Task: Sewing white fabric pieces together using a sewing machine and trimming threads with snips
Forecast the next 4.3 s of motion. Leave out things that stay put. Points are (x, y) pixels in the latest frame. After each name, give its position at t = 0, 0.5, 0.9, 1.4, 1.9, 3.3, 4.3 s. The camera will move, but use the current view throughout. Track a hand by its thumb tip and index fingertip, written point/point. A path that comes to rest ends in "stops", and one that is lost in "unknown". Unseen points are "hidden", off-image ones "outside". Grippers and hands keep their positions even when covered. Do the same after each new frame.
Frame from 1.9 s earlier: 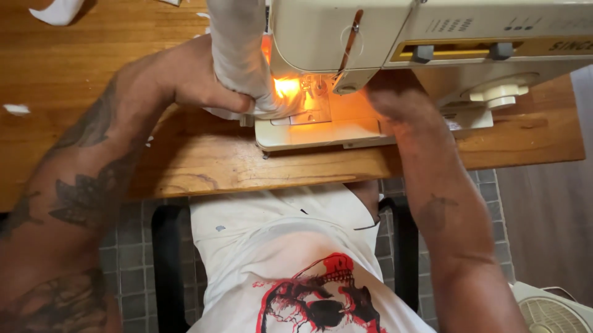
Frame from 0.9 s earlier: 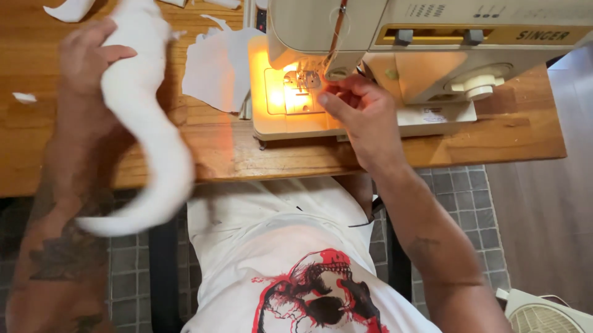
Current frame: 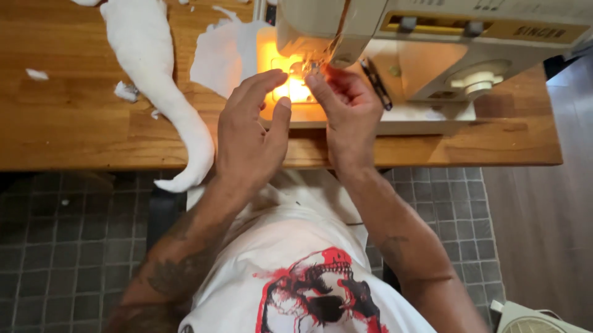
thin sewing thread: (312, 72) (313, 102) (295, 134) (298, 134) (303, 133) (287, 110) (303, 94)
left hand: (284, 102)/(287, 79) (323, 89)/(329, 83) (302, 109)/(304, 106) (310, 76)/(310, 87) (308, 72)/(305, 84) (285, 109)/(280, 115) outside
right hand: (309, 77)/(323, 72) (302, 120)/(305, 124) (293, 144)/(296, 145) (291, 159)/(294, 166) (295, 179)/(297, 183) (289, 116)/(287, 107) (308, 104)/(308, 102)

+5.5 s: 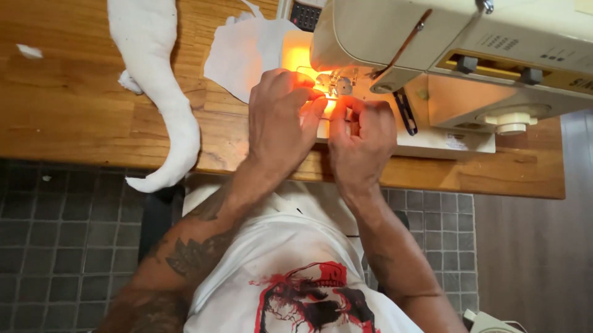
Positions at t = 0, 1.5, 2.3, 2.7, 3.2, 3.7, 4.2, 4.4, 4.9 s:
left hand: (325, 102)/(317, 101) (327, 107)/(320, 109) (328, 110)/(319, 112) (331, 107)/(318, 109) (332, 103)/(323, 103) (329, 104)/(322, 109) (326, 96)/(309, 108) (326, 100)/(307, 109) (326, 101)/(311, 113)
right hand: (346, 102)/(347, 109) outside outside unknown

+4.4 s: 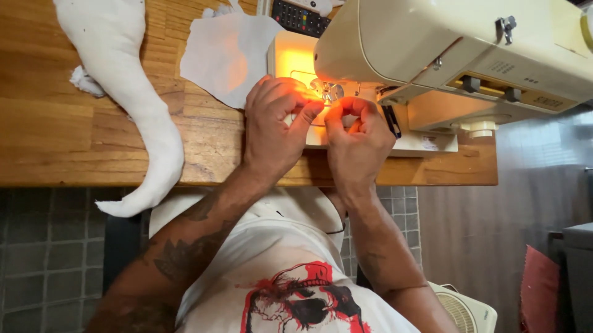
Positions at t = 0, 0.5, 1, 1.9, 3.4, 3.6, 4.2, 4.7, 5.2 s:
thin sewing thread: (327, 104) (330, 96) (330, 94) (333, 95) (340, 129) (342, 125) (328, 129) (325, 124) (323, 119)
left hand: (325, 104)/(303, 112) (325, 104)/(307, 116) (324, 105)/(306, 116) (323, 103)/(307, 112) outside (378, 292)/(367, 303) (326, 128)/(325, 128) (323, 126)/(321, 128) (317, 124)/(316, 126)
right hand: (339, 107)/(344, 106) (336, 102)/(343, 102) (336, 101)/(341, 103) (332, 106)/(341, 107) (339, 130)/(339, 131) (341, 130)/(342, 130) (330, 132)/(333, 130) (325, 128)/(330, 124) (331, 119)/(333, 122)

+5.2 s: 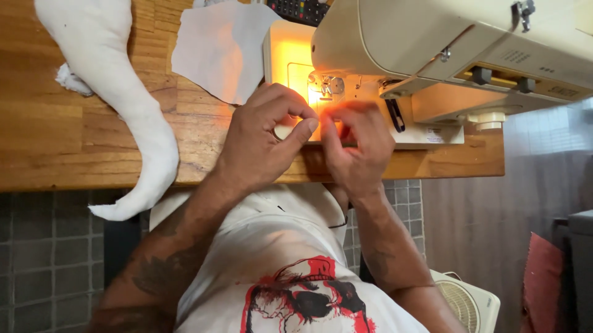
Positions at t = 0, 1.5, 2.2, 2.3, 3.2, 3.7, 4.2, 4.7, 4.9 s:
thin sewing thread: (321, 115) (332, 84) (331, 83) (331, 82) (331, 83) (331, 81) (328, 80) stops
left hand: (314, 121)/(313, 123) (310, 121)/(309, 124) (312, 121)/(309, 124) (312, 120)/(309, 124) (311, 119)/(307, 123) (311, 119)/(308, 123) (312, 90)/(300, 90) (306, 81)/(294, 84) (320, 81)/(294, 87)
right hand: (328, 115)/(330, 117) (337, 89)/(337, 104) (341, 92)/(340, 107) (341, 92)/(340, 107) (346, 91)/(347, 113) (345, 89)/(343, 109) (338, 86)/(334, 92) (332, 87)/(330, 84) (331, 92)/(330, 81)

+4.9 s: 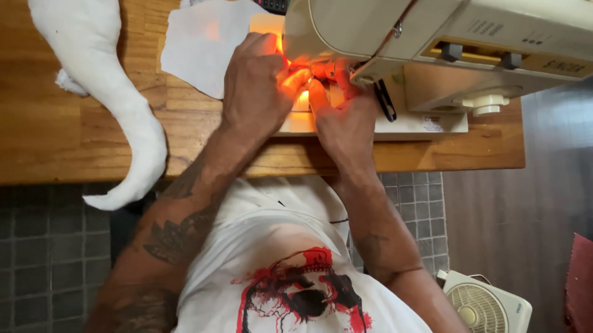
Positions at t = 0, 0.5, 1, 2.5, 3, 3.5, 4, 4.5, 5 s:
thin sewing thread: (311, 76) (310, 70) (305, 70) (311, 70) (314, 70) (308, 64) stops
left hand: (307, 75)/(280, 82) (304, 81)/(294, 64) (266, 69)/(267, 74) (271, 60)/(263, 53) (284, 68)/(279, 56) (271, 52)/(259, 54) (237, 61)/(244, 62) (262, 54)/(263, 46) (224, 58)/(235, 62)
right hand: (315, 84)/(315, 74) (317, 97)/(313, 76) (339, 95)/(335, 84) (320, 82)/(337, 104) (326, 80)/(320, 81) (335, 81)/(329, 76) (336, 85)/(326, 76) (328, 83)/(323, 80) (315, 69)/(326, 71)

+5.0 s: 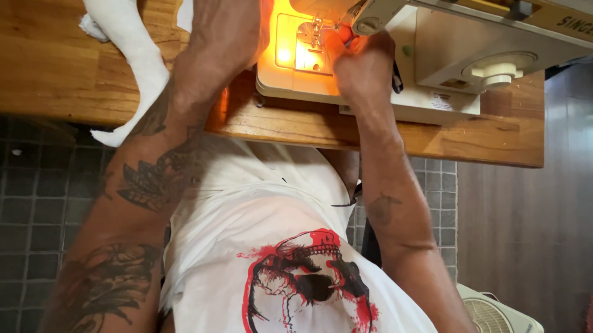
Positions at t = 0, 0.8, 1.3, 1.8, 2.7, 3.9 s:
thin sewing thread: (317, 28) (322, 25) (319, 28) (317, 27) (306, 38) (315, 45)
left hand: (237, 15)/(246, 18) (310, 33)/(290, 22) (313, 29)/(309, 28) (304, 35)/(300, 35) (281, 21)/(278, 22) (312, 46)/(300, 43)
right hand: (325, 32)/(337, 35) (344, 39)/(341, 37) (329, 44)/(321, 48) (326, 43)/(326, 57) (323, 52)/(319, 47) (365, 14)/outside

